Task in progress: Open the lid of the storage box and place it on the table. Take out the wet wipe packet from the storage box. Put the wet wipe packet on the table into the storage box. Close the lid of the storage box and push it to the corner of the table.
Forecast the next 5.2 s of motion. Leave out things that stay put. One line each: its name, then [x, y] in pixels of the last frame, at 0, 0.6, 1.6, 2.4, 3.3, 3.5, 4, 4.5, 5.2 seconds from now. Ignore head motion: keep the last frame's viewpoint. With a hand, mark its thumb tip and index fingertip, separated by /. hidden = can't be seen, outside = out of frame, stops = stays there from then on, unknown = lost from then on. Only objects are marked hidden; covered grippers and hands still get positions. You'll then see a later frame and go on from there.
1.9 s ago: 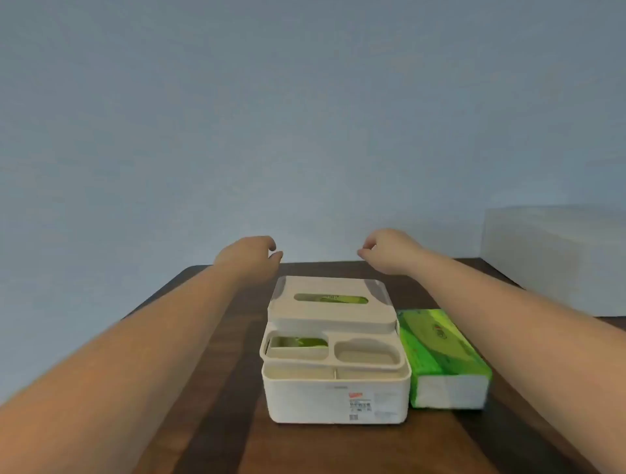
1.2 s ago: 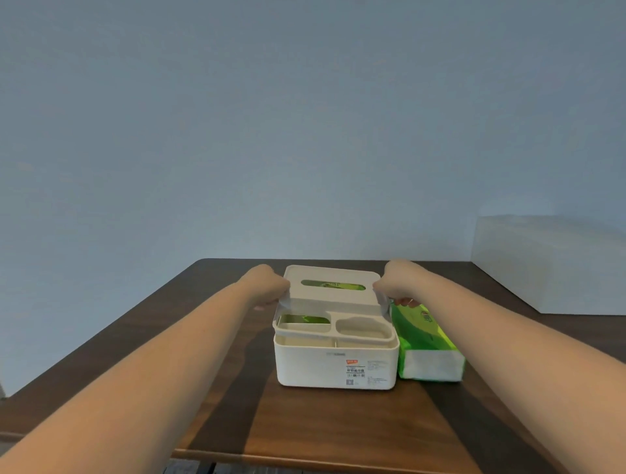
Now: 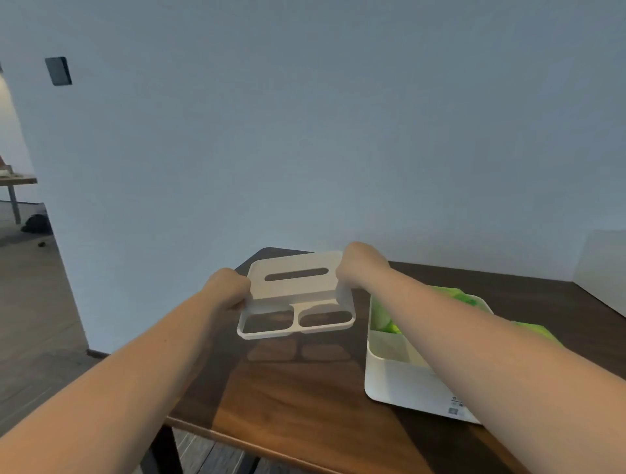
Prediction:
white slotted storage box lid: [297, 292] [274, 325] [311, 328] [311, 328] [311, 328] [311, 328] [311, 328] [311, 328] [271, 325]
flat green wet wipe packet: [430, 308] [430, 308] [430, 308] [446, 281] [384, 282] [380, 293] [364, 297] stops
full green wet wipe packet: [538, 334] [538, 334] [538, 334] [548, 384] [512, 286] [480, 250] [428, 313] stops
left hand: [234, 294]/[238, 295] [225, 319]/[225, 324] [371, 281]/[365, 277] [390, 265]/[389, 263] [344, 281]/[341, 280] [341, 284]/[337, 280] [315, 284]/[314, 278] [290, 286]/[284, 280] [239, 309]/[230, 305]
right hand: [350, 273]/[351, 275] [327, 319]/[334, 321] [439, 273]/[433, 275] [486, 328]/[516, 327] [483, 271]/[494, 242] [453, 245]/[454, 202] [399, 323]/[369, 283] [357, 283]/[359, 271] [313, 310]/[317, 308]

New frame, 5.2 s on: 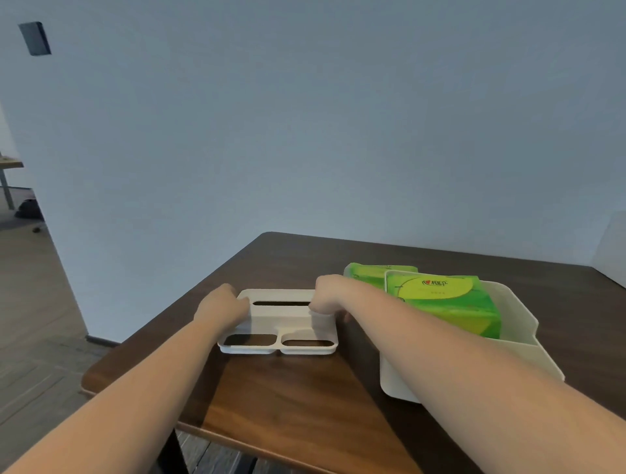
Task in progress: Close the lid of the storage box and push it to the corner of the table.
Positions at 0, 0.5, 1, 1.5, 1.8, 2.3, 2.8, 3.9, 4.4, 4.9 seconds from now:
white slotted storage box lid: [280, 320] [294, 284] [436, 285] [536, 328] [541, 326] [523, 326] [504, 324] [589, 377] [622, 374] outside
white plastic storage box: [468, 352] [468, 352] [468, 352] [468, 352] [468, 352] [468, 352] [468, 352] [462, 372] [473, 370] [562, 329]
full green wet wipe packet: [445, 304] [445, 304] [445, 304] [445, 304] [445, 304] [445, 304] [445, 304] [465, 302] [472, 299] [561, 265]
left hand: [241, 298]/[231, 293] [245, 276]/[247, 284] [326, 264]/[334, 264] [375, 292]/[384, 289] [379, 285]/[386, 283] [382, 287]/[387, 267] [380, 289]/[386, 265] [381, 329]/[383, 352] [388, 328]/[394, 346] [483, 294]/[490, 301]
right hand: [321, 299]/[325, 297] [338, 261]/[339, 254] [445, 273]/[448, 274] [516, 312]/[525, 306] [517, 310]/[528, 310] [514, 311]/[516, 312] [513, 302]/[496, 294] [520, 362]/[542, 383] [566, 370]/[555, 373] outside

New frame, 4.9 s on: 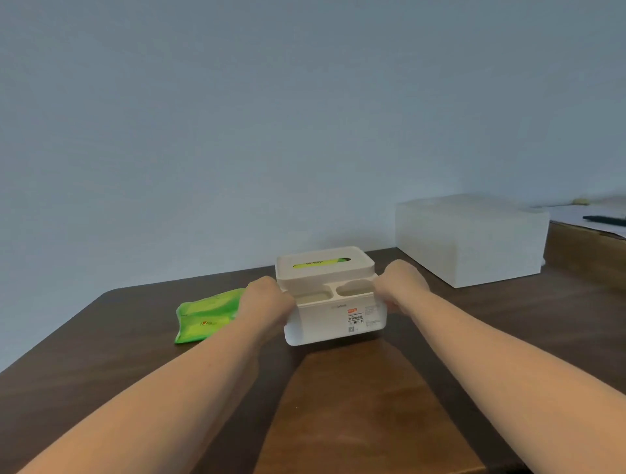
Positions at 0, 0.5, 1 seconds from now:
white slotted storage box lid: [327, 273] [361, 239] [373, 233]
white plastic storage box: [335, 313] [368, 265] [378, 256]
full green wet wipe packet: [321, 263] [358, 228] [368, 224]
left hand: [277, 302]/[280, 307] [326, 264]/[330, 265] [342, 253]/[345, 252]
right hand: [382, 286]/[384, 291] [401, 246]/[402, 249] [408, 242]/[409, 244]

